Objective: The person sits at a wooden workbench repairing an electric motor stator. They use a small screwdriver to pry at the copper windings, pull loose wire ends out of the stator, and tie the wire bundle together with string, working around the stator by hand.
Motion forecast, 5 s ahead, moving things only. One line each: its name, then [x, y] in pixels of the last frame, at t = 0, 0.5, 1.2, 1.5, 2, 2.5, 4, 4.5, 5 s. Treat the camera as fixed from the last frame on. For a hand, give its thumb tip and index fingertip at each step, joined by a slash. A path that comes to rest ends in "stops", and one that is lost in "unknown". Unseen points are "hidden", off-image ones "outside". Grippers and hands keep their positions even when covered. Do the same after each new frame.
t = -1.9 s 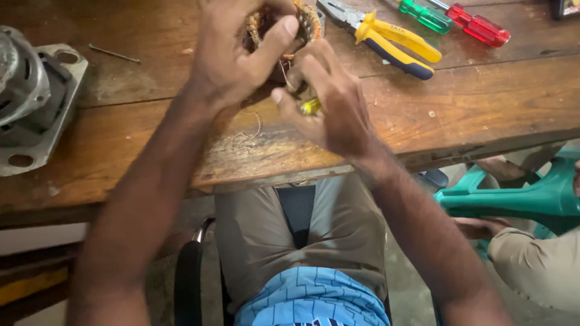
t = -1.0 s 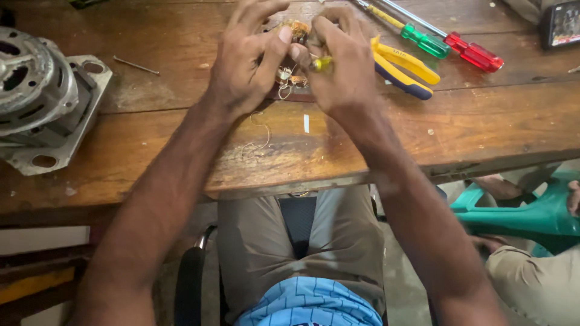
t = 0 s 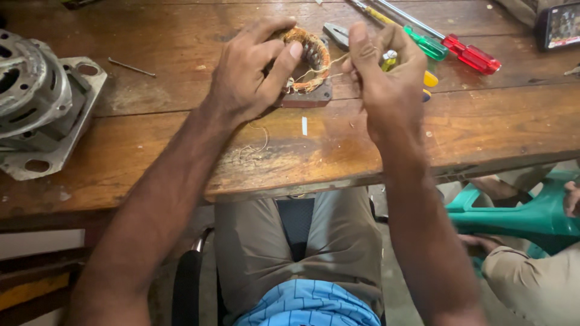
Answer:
small yellow tester screwdriver: [385, 63] [392, 77] [376, 81] [368, 77] [341, 79] [321, 114] [371, 95] [358, 97] [360, 93]
white binding string: [324, 68] [355, 61] [334, 61] [313, 54] [308, 44] [301, 45] [310, 59] stops
left hand: [294, 49]/[290, 59] [312, 87]/[309, 72] [304, 58]/[297, 57] [310, 50]/[309, 58] [306, 41]/[302, 52] [306, 37]/[302, 49] [312, 99]/[308, 57] [305, 94]/[301, 55] [312, 91]/[298, 62]
right hand: [359, 33]/[369, 59] [382, 20]/[391, 25] [366, 42]/[385, 14] [347, 57]/[361, 36] [319, 64]/[321, 45] [301, 101]/[301, 83] [380, 71]/[367, 81] [343, 84]/[349, 83] [368, 93]/[357, 84]

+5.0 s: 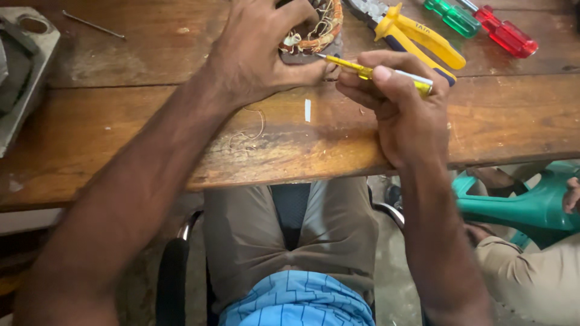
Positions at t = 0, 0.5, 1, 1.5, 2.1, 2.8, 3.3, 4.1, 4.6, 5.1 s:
copper-wound motor stator: [305, 23] [304, 20] [303, 18] [301, 19] [303, 17] [302, 18] [313, 33] [315, 38] stops
small yellow tester screwdriver: [373, 73] [371, 68] [371, 64] [360, 67] [359, 86] [350, 78] [384, 14] [360, 103] stops
white binding string: [317, 27] [317, 27] [317, 27] [317, 27] [317, 27] [317, 27] [317, 27] [317, 27] [309, 39] [322, 37]
left hand: [317, 68]/[301, 31] [319, 68]/[305, 32] [320, 70]/[316, 35] [316, 69]/[307, 29] [319, 66]/[302, 17] [321, 70]/[302, 32] [335, 91]/[323, 50] [320, 87]/[315, 44] [316, 61]/[313, 53] [329, 17]/[328, 21]
right hand: [382, 74]/[370, 62] [389, 68]/[377, 57] [396, 62]/[383, 53] [354, 66]/[347, 47] [334, 79]/[341, 54] [336, 80]/[341, 59] [384, 32]/[379, 18] [344, 95]/[348, 78] stops

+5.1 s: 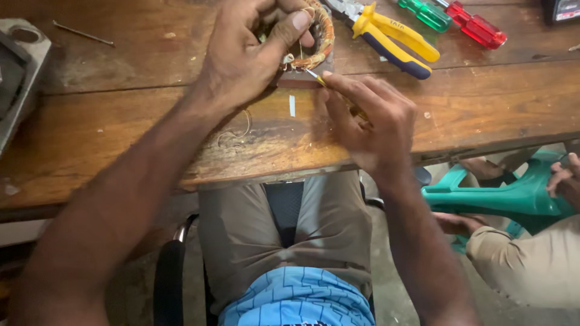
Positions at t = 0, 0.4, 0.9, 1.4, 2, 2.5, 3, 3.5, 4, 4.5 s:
small yellow tester screwdriver: [340, 95] [342, 82] [354, 91] [367, 99] [377, 93] [389, 105] [381, 29] outside [340, 5] [345, 13]
white binding string: [303, 36] [295, 42] [333, 62] [384, 90] [395, 70] [423, 88] [361, 2] [290, 10] [285, 8] [280, 5]
left hand: [308, 17]/[307, 21] outside/[296, 18] [330, 68]/[321, 55] [332, 102]/[355, 90] [327, 73]/[312, 22] [323, 74]/[306, 39] [317, 40]/[313, 38] [313, 22]/[319, 8] [302, 20]/[286, 51] [303, 8]/[299, 24]
right hand: [328, 93]/[328, 72] [332, 81]/[335, 64] [332, 90]/[353, 53] [358, 87]/[345, 67] [365, 83]/[332, 100] [368, 80]/[343, 94] [331, 23]/outside [297, 43]/outside unknown

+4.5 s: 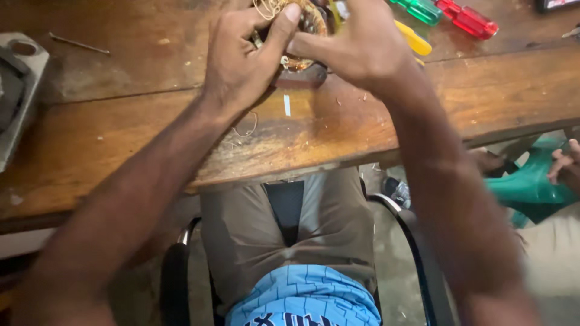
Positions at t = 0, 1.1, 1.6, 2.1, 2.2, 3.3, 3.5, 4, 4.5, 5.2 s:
small yellow tester screwdriver: [335, 11] [333, 93] [340, 86] [331, 93] [330, 93] [327, 92] [323, 85] [323, 77] [327, 70] [322, 63]
white binding string: [268, 7] [307, 68] [308, 65] [307, 68] [306, 68] [307, 67] [308, 59] [308, 57] [311, 51] [313, 50]
left hand: [294, 8]/[291, 24] [296, 79]/[301, 47] [296, 79]/[296, 54] [292, 82]/[285, 62] [290, 82]/[283, 64] [299, 76]/[294, 59] [297, 73]/[292, 58] [293, 67]/[287, 58] [296, 60]/[285, 60] [299, 64]/[290, 57]
right hand: [306, 38]/outside [324, 89]/[327, 74] [330, 82]/[335, 67] [321, 87]/[321, 74] [321, 87]/[322, 72] [327, 88]/[320, 59] [326, 89]/[317, 58] [315, 78]/[318, 56] [314, 65]/[324, 59] [318, 63]/[327, 56]

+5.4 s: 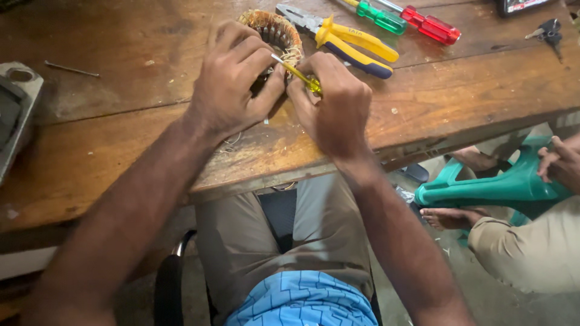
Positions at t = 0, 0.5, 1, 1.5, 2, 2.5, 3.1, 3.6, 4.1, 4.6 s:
small yellow tester screwdriver: [298, 74] [301, 63] [330, 60] [327, 56] [325, 53] [313, 81] [322, 100] [319, 95] [321, 85] [312, 82]
white binding string: [290, 62] [290, 62] [287, 57] [289, 63] [271, 42] [264, 20] [277, 46] [275, 44] hidden hidden
left hand: [275, 72]/[269, 66] [280, 69]/[277, 64] [277, 67]/[272, 62] [288, 80]/[286, 55] [275, 11]/[266, 7] outside [269, 7]/[260, 12] [271, 6]/[261, 8] [296, 33]/[291, 9] [292, 42]/[283, 28]
right hand: [295, 75]/[305, 70] [297, 67]/[308, 62] [318, 52]/[326, 46] [318, 44]/[334, 37] [319, 43]/[335, 34] [307, 77]/[316, 66] [315, 91]/[321, 91] [313, 86]/[319, 73] [315, 75]/[316, 60] [304, 72]/[309, 64]

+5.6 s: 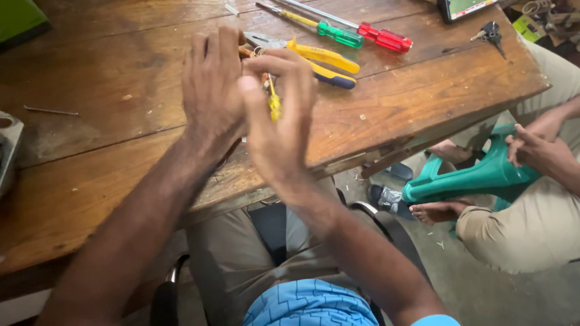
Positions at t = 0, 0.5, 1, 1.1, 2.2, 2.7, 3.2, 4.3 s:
copper-wound motor stator: [231, 91] [228, 84] [240, 85] [244, 89] [240, 87] [236, 88] [226, 91] [225, 91]
small yellow tester screwdriver: [273, 95] [282, 83] [291, 72] [291, 72] [304, 88] [284, 93] stops
white binding string: [258, 53] [257, 57] [256, 60] [262, 68] [250, 56] [234, 90] [210, 88] [211, 86]
left hand: [253, 66]/[240, 38] [253, 50]/[237, 37] [247, 68]/[245, 50] [248, 72]/[250, 54] [241, 52]/[238, 49] [235, 40]/[214, 74] [193, 21]/[177, 37] [198, 22]/[187, 44]
right hand: [251, 82]/[254, 66] [217, 58]/[225, 35] [307, 4]/[314, 10] outside/[320, 7] [281, 89]/[282, 77] [265, 89]/[268, 82] [263, 98]/[271, 84] [263, 97]/[272, 83]

